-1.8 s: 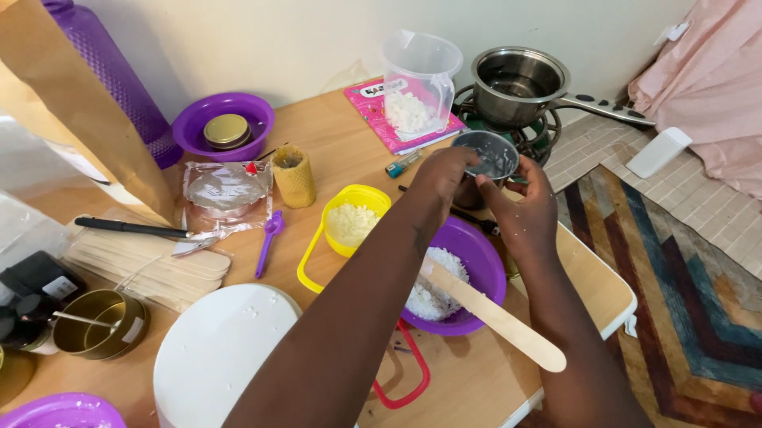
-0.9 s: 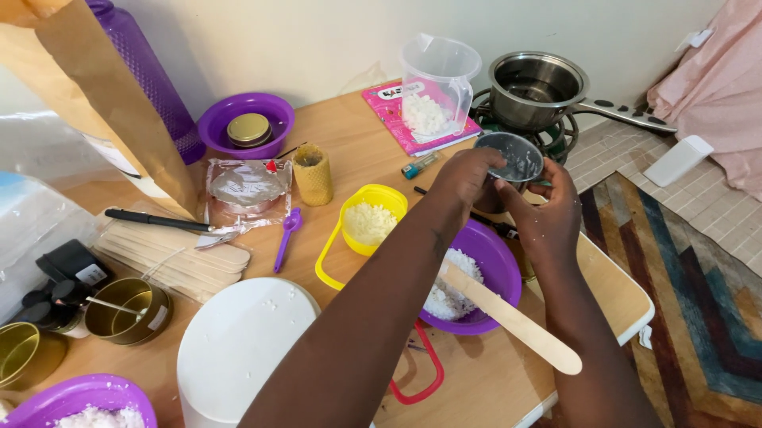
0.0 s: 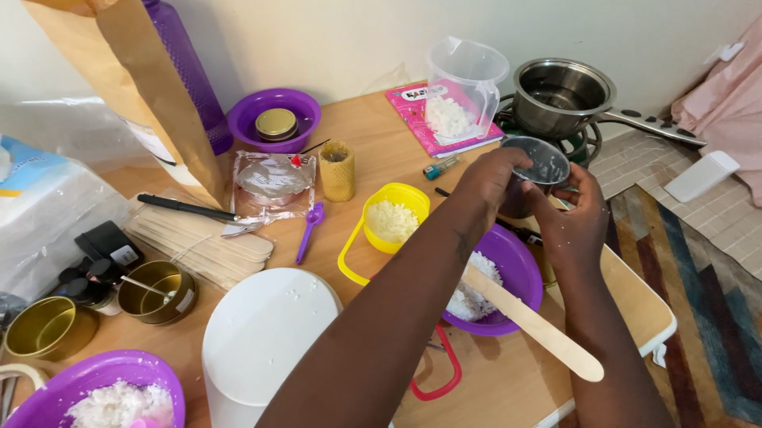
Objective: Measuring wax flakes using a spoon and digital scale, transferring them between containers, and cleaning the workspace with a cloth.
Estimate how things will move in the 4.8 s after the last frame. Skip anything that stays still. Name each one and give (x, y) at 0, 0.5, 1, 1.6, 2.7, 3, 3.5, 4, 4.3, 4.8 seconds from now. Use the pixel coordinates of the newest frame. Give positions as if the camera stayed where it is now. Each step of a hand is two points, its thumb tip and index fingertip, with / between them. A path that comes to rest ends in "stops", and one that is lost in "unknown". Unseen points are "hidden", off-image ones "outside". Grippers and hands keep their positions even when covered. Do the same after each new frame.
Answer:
small steel mug: (531, 172) (532, 173) (532, 174) (549, 171) (248, 333) (252, 329) (257, 323) stops
left hand: (535, 170)/(528, 168) (531, 170)/(524, 167) (536, 168)/(527, 168) (541, 185)/(536, 171) (134, 398)/(176, 337) (146, 417)/(194, 340) (82, 410)/(97, 345) outside outside outside
right hand: (524, 185)/(565, 168) (526, 187)/(568, 169) (527, 187)/(567, 169) (553, 190)/(601, 153) (237, 388)/(276, 304) (243, 384)/(291, 290) (316, 368)/(363, 279) (374, 425)/(370, 418) outside/(336, 417) outside

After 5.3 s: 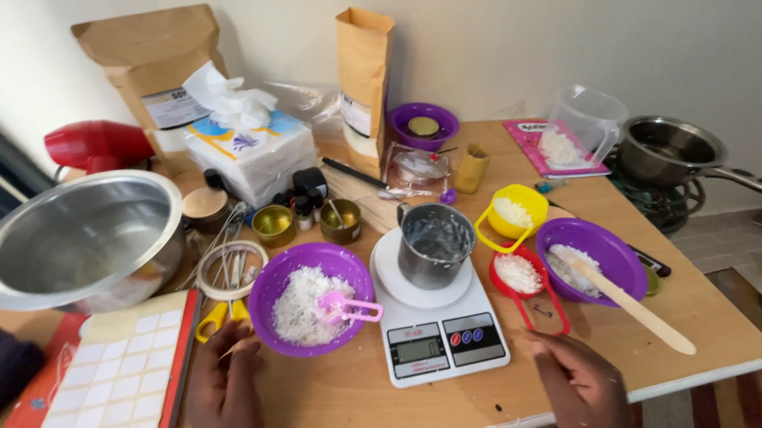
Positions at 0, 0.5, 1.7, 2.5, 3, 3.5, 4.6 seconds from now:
purple plastic bowl of wax flakes: (311, 298) (319, 295) (333, 333) (343, 336) (342, 330) (322, 302) (356, 287)
pink measuring spoon: (345, 307) (345, 307) (328, 322) (357, 335) (368, 302) (350, 326) (391, 268)
left hand: (247, 342)/(238, 321) (271, 314)/(290, 329) (266, 329)/(293, 316) (288, 326)/(311, 316) (287, 318)/(304, 312) (273, 326)/(279, 302) (293, 293)/(309, 273)
right hand: (539, 349)/(525, 333) (429, 382)/(415, 356) (367, 346)/(355, 328) (403, 336)/(382, 324) (409, 331)/(378, 305) (387, 327)/(367, 323) (432, 260)/(415, 260)

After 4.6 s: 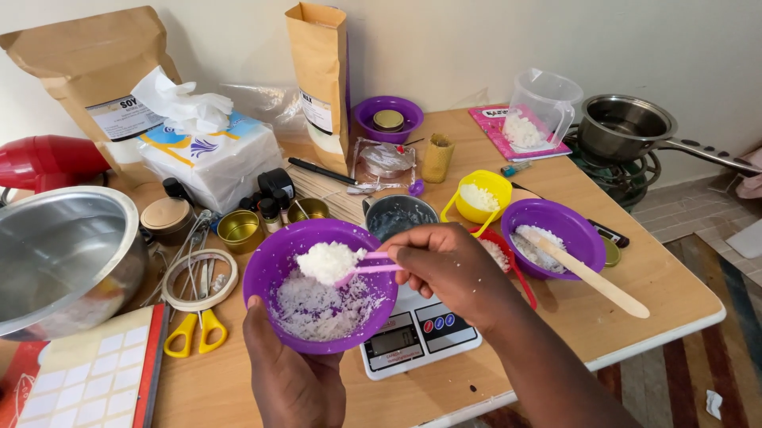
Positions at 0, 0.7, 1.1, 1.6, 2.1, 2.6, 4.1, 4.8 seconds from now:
purple plastic bowl of wax flakes: (320, 285) (322, 266) (320, 269) (306, 256) (272, 191) (282, 203) (274, 204) (275, 204)
pink measuring spoon: (355, 264) (385, 224) (379, 226) (407, 193) (424, 212) (420, 216) (408, 210) (415, 217)
left hand: (251, 298)/(272, 276) (252, 276)/(275, 255) (250, 273)/(275, 249) (238, 259)/(256, 237) (215, 206)/(224, 182) (229, 215)/(240, 211) (232, 221)/(225, 199) (231, 222)/(228, 197)
right hand: (393, 253)/(378, 253) (431, 212)/(412, 213) (432, 204)/(412, 204) (450, 201)/(431, 200) (461, 205)/(446, 206) (452, 212)/(437, 215) (440, 222)/(435, 210) (439, 242)/(440, 229)

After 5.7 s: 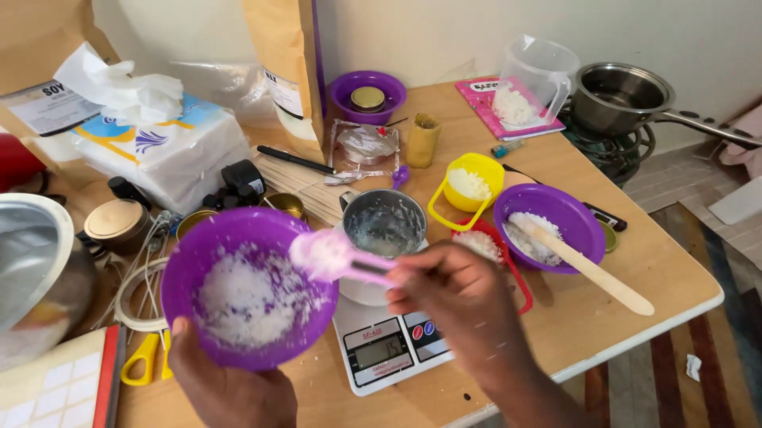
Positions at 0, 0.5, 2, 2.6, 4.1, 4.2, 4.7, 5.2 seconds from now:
purple plastic bowl of wax flakes: (249, 288) (250, 369) (215, 360) (238, 339) (202, 218) (208, 220) stops
pink measuring spoon: (344, 260) (238, 386) (262, 378) (265, 337) (399, 220) (398, 225) (393, 226) (387, 225)
left hand: (201, 335)/(198, 315) (190, 409)/(272, 378) (161, 426)/(125, 381) (152, 409)/(191, 333) (147, 260)/(127, 250) (165, 260)/(141, 240) (160, 276)/(140, 255) (160, 273)/(140, 243)
right hand: (398, 277)/(398, 267) outside/(271, 415) (312, 407)/(271, 383) (311, 325)/(297, 320) (437, 209)/(428, 208) (432, 215)/(425, 216) (414, 230)/(412, 224) (417, 243)/(415, 237)

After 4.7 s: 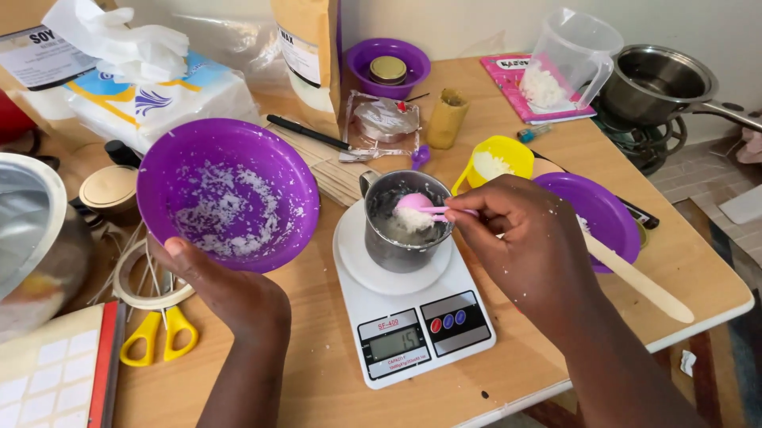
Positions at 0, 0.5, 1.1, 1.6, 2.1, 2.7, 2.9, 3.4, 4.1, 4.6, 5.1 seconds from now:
purple plastic bowl of wax flakes: (227, 196) (225, 195) (229, 193) (223, 199) (264, 328) (303, 348) (293, 347) (309, 340) (296, 333) (286, 340) (275, 355)
pink measuring spoon: (429, 209) (423, 209) (422, 214) (436, 193) (325, 297) (301, 343) (314, 407) (318, 325) (338, 352) (329, 342) (314, 335)
left hand: (169, 250)/(144, 223) (169, 247)/(145, 211) (172, 240)/(152, 204) (157, 248)/(140, 223) (154, 377)/(207, 308) (209, 385)/(263, 318) (192, 382)/(258, 317) (220, 375)/(250, 298) (207, 377)/(230, 303) (192, 383)/(225, 304) (188, 387)/(222, 317)
right hand: (452, 215)/(449, 208) (455, 230)/(455, 224) (456, 243)/(455, 233) (475, 218)/(479, 217) (363, 321)/(379, 328) (349, 387)/(339, 378) outside/(354, 425) (367, 365)/(359, 356) (389, 407)/(386, 416) (381, 395)/(351, 389) (382, 386)/(320, 343)

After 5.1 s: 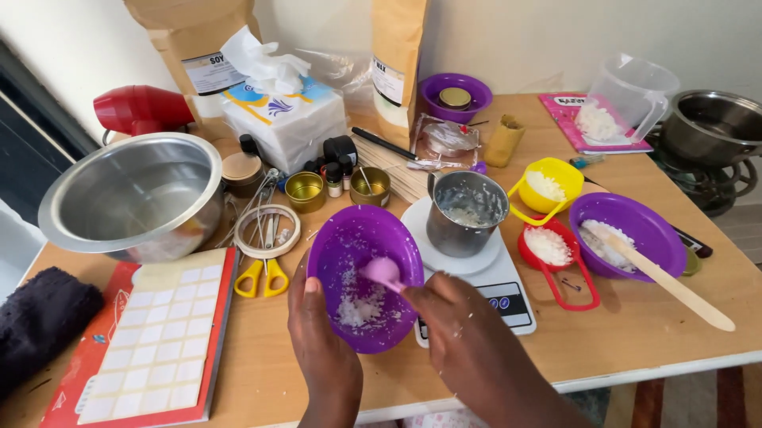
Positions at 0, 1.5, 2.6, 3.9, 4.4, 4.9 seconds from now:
purple plastic bowl of wax flakes: (363, 278) (359, 265) (347, 204) (361, 209) stops
pink measuring spoon: (388, 276) (367, 267) (495, 187) (500, 183) (500, 182) (503, 174)
left hand: (310, 281)/(327, 249) (297, 289)/(324, 263) (317, 218)/(299, 199) (319, 217)/(320, 191) stops
right hand: (436, 326)/(393, 281) (410, 281)/(394, 270) (537, 205)/(535, 195) (542, 198)/(540, 186) stops

